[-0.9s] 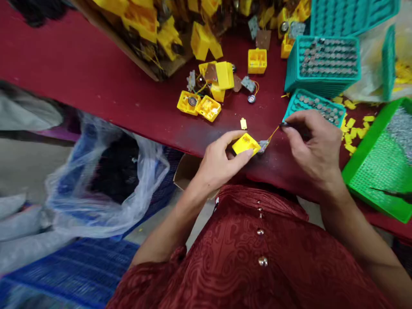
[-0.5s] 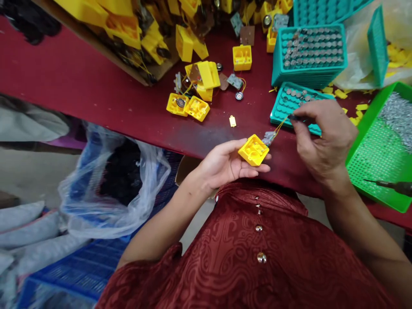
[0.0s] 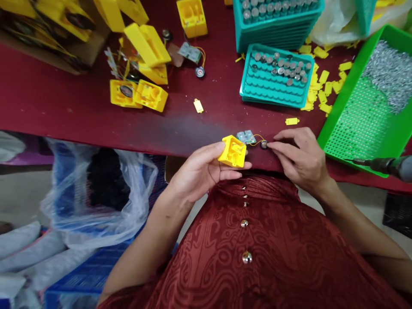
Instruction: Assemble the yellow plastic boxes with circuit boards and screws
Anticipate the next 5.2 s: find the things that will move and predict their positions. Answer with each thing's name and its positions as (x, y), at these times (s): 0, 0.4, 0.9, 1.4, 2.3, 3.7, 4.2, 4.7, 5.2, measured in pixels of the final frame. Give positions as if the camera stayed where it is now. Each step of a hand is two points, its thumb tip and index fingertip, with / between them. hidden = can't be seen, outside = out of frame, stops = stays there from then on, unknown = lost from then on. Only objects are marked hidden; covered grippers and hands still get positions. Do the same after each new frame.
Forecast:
yellow plastic box: (233, 152) (235, 157) (247, 159) (255, 155) (249, 144) (249, 131) (246, 125) (247, 136) (250, 142)
circuit board with wired buzzer: (247, 137) (246, 138) (250, 136) (261, 127) (259, 118) (260, 104) (257, 96) (257, 110) (266, 122)
left hand: (232, 143)/(240, 146) (233, 149)/(240, 149) (243, 154)/(254, 154) (255, 154)/(262, 142) (270, 147)/(252, 132) (257, 128)/(254, 117) (265, 128)/(248, 111) (254, 131)/(255, 121) (259, 151)/(261, 135)
right hand: (275, 148)/(267, 145) (264, 143)/(264, 144) (277, 141)/(275, 137) (264, 159)/(258, 158) (280, 148)/(280, 141) (258, 138)/(256, 139) (312, 119)/(306, 118) (295, 122)/(290, 127) (259, 112)/(267, 128)

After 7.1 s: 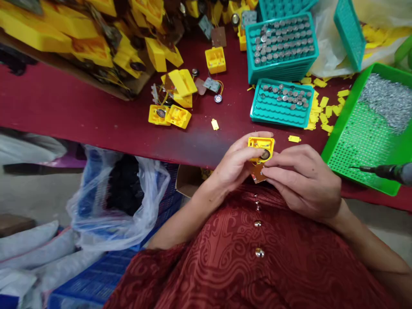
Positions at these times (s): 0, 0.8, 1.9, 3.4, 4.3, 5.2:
yellow plastic box: (261, 149) (269, 151) (268, 152) (274, 150) (277, 152) (276, 153)
circuit board with wired buzzer: (259, 173) (272, 160) (270, 153) (274, 152) (278, 153) (278, 155)
left hand: (271, 150)/(270, 137) (276, 151)/(276, 134) (272, 162)/(270, 136) (283, 161)/(277, 134) (286, 155)/(278, 140) (281, 155)/(277, 139)
right hand: (267, 173)/(261, 174) (278, 157)/(273, 152) (278, 150)/(274, 152) (282, 151)/(277, 152) (286, 152)/(280, 148) (286, 149)/(287, 148)

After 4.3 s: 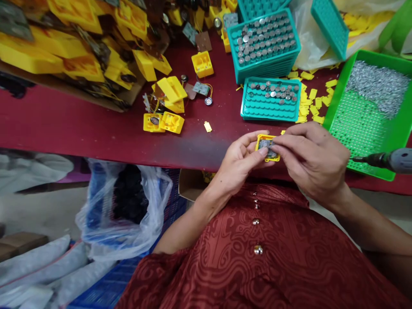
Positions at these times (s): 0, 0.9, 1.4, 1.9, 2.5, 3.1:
yellow plastic box: (268, 148) (268, 149) (277, 159) (292, 156) (293, 153) (293, 153)
circuit board with wired buzzer: (268, 149) (270, 151) (279, 163) (291, 157) (292, 154) (293, 153)
gray electric screwdriver: (393, 160) (393, 160) (393, 160) (393, 160) outside outside
left hand: (276, 149)/(269, 135) (273, 150)/(268, 135) (284, 163)/(281, 150) (309, 157)/(289, 140) (309, 154)/(292, 142) (309, 153)/(292, 142)
right hand: (276, 146)/(269, 144) (277, 144)/(277, 143) (283, 150)/(283, 145) outside outside outside

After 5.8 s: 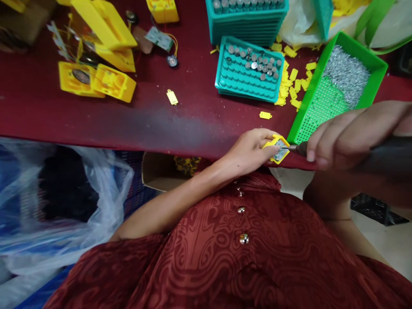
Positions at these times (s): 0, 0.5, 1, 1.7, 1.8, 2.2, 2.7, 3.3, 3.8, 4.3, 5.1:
yellow plastic box: (277, 149) (259, 127) (230, 117) (198, 98) (195, 97) (193, 95) (207, 103) (217, 104) (215, 102) (199, 99) (209, 104)
circuit board with wired buzzer: (279, 152) (254, 126) hidden hidden hidden hidden hidden hidden hidden hidden hidden
silver button battery: hidden hidden hidden hidden hidden (214, 71) (207, 92) (218, 100) hidden hidden hidden
silver button battery: hidden hidden hidden hidden hidden hidden hidden hidden hidden (274, 66) (249, 76)
left hand: (281, 147)/(288, 148) (255, 117)/(264, 111) (229, 97)/(238, 111) (203, 88)/(210, 89) (199, 86)/(204, 86) (198, 99)/(197, 83) (211, 110)/(210, 91) (219, 110)/(220, 91) (221, 109)/(219, 89) (203, 87)/(204, 85) (211, 103)/(210, 89)

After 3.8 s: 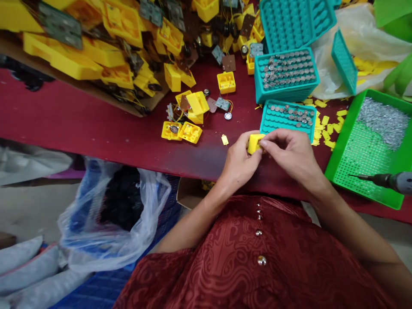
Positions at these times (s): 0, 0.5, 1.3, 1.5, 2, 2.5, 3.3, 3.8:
yellow plastic box: (256, 143) (247, 144) (253, 146) (256, 146) (259, 146) (266, 145) (278, 160) (292, 147)
silver button battery: hidden (309, 120) (288, 129) (260, 142) (262, 146) (266, 143) (279, 156) (294, 142)
bunch of yellow battery covers: (324, 128) (324, 128) (324, 128) (324, 128) (324, 128) (324, 128) (324, 128) (308, 148)
left hand: (261, 149)/(260, 134) (252, 138)/(251, 133) (256, 147)/(253, 134) (260, 149)/(256, 135) (262, 153)/(262, 137) (273, 152)/(267, 135) (289, 162)/(283, 152) (300, 147)/(294, 137)
right hand: (259, 142)/(260, 144) (307, 118)/(309, 120) (286, 128)/(286, 131) (261, 143)/(260, 144) (263, 146)/(270, 144) (259, 160)/(259, 155) (295, 150)/(290, 155) (314, 142)/(303, 141)

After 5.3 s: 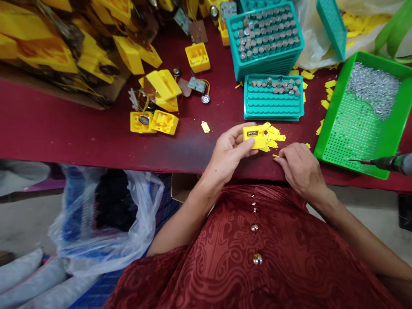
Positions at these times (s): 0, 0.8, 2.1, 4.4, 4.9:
yellow plastic box: (254, 137) (261, 141) (264, 153) (294, 147) (299, 150)
gray electric screwdriver: (396, 163) (396, 163) (396, 163) outside outside
small yellow battery cover: (276, 157) (264, 141) (263, 152) (294, 145) (299, 147)
left hand: (259, 138)/(257, 126) (268, 148)/(262, 129) (272, 161)/(265, 144) (306, 151)/(292, 138) (313, 151)/(297, 139)
right hand: (275, 157)/(279, 163) (269, 139)/(266, 139) (263, 156)/(267, 149) outside outside

